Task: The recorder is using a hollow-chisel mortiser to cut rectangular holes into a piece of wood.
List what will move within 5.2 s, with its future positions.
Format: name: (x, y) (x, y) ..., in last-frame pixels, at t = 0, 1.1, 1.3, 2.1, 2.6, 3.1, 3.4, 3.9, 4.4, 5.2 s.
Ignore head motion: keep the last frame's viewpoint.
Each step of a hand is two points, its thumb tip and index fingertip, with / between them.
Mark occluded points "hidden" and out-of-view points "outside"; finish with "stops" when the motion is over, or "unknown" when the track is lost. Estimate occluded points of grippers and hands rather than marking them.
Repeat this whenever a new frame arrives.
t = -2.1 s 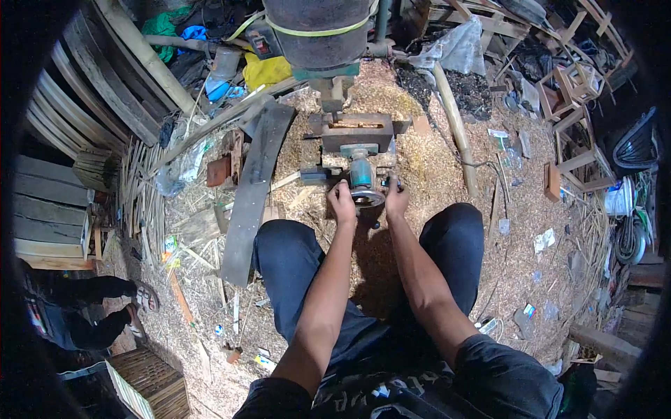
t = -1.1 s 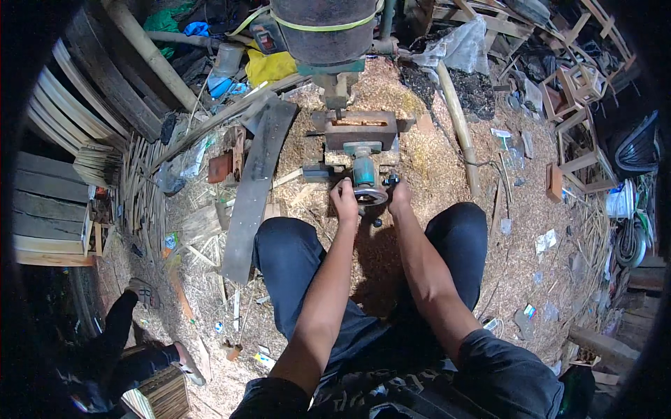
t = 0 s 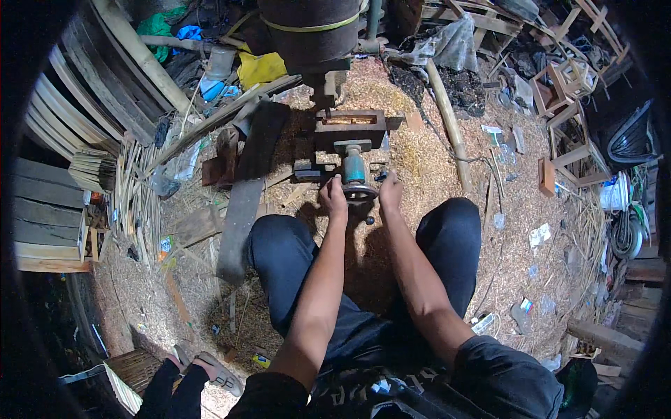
metal clamp handwheel: (359, 193) (357, 193) (357, 194) (342, 187) (356, 191) (360, 196) (360, 194) (348, 190) (330, 189) (320, 193)
short metal table crank handle: (367, 217) (356, 213) (357, 213) (350, 208) (361, 210) (356, 216) (359, 214) (359, 207) (324, 214) (307, 212)
wood block with rectangular slot: (350, 124) (349, 125) (349, 125) (335, 121) (347, 122) (349, 130) (350, 127) (340, 120) (324, 124) (317, 123)
left hand: (334, 175)/(340, 187) (328, 180)/(343, 188) (329, 181)/(343, 188) (315, 174)/(328, 176) (337, 177)/(329, 178) (339, 185)/(342, 190) (339, 181)/(342, 187) (327, 174)/(329, 174) (309, 192)/(304, 182) (296, 218)/(286, 210)
right hand: (393, 169)/(389, 181) (365, 210)/(372, 219) (363, 212)/(372, 219) (347, 205)/(362, 213) (373, 215)/(388, 222) (368, 214)/(377, 222) (371, 210)/(367, 226) (379, 198)/(375, 217) (333, 198)/(317, 210) (339, 190)/(342, 176)

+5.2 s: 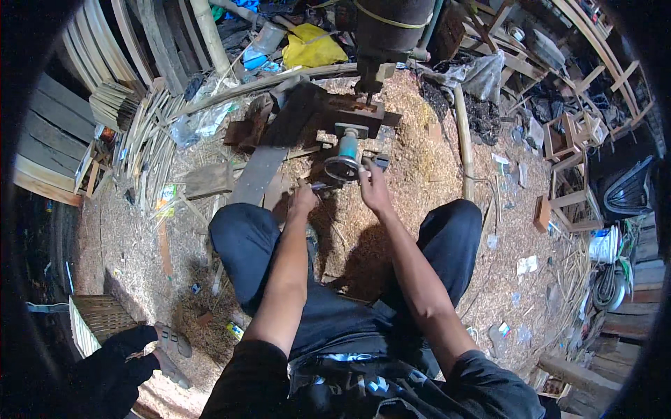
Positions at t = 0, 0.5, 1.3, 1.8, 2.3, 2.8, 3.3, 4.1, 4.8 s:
long teal feed lever with black grip: (432, 23) (432, 23) (432, 23) (432, 23) (432, 23) (443, 7) (458, 17) (506, 30) (491, 1)
left hand: (309, 193)/(300, 184) (306, 194)/(303, 194) (307, 188)/(302, 190) (324, 148)/(326, 153) (331, 140)/(330, 140) outside outside outside outside
right hand: (362, 169)/(366, 159) (353, 171)/(352, 163) (351, 170)/(350, 165) (365, 166)/(361, 165) (389, 145)/(384, 145) outside outside (441, 4)/(440, 7) outside

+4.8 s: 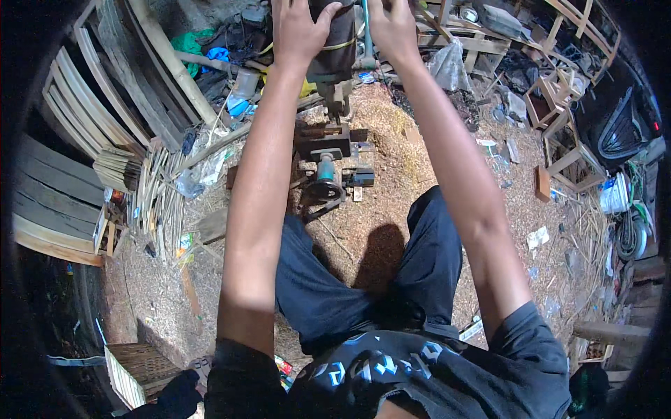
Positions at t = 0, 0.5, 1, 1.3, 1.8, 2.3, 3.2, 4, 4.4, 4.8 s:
long teal feed lever with black grip: (368, 23) (346, 32) (346, 32) (346, 32) (346, 32) outside (337, 59) (397, 369) (344, 114) (372, 123)
left hand: outside (337, 186)/(326, 170) (311, 89)/(287, 61) (309, 84)/(286, 57) outside outside (331, 25)/(321, 4) (340, 56)/(320, 29) (326, 115)/(315, 99) (325, 141)/(321, 130)
right hand: outside/(370, 3) (354, 184)/(357, 177) (351, 98)/(356, 84) (354, 92)/(361, 79) (377, 1)/(379, 4) outside (417, 35)/(376, 46) outside/(383, 33) (374, 15)/(380, 52) (381, 92)/(386, 121)

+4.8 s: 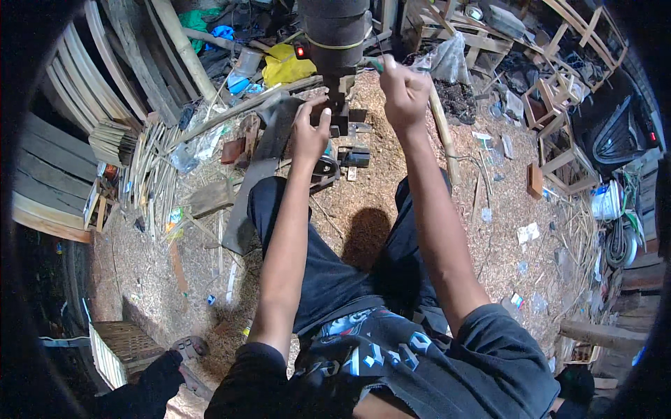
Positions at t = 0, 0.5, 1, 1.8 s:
long teal feed lever with black grip: (382, 66) (366, 64) (372, 67) (374, 88)
left hand: (327, 110)/(323, 100) (340, 136)/(335, 126) (373, 194)/(374, 184) (343, 142)/(341, 128)
right hand: (386, 60)/(389, 89) (360, 57)/(371, 67) (382, 87)/(389, 94) (386, 118)/(393, 120)

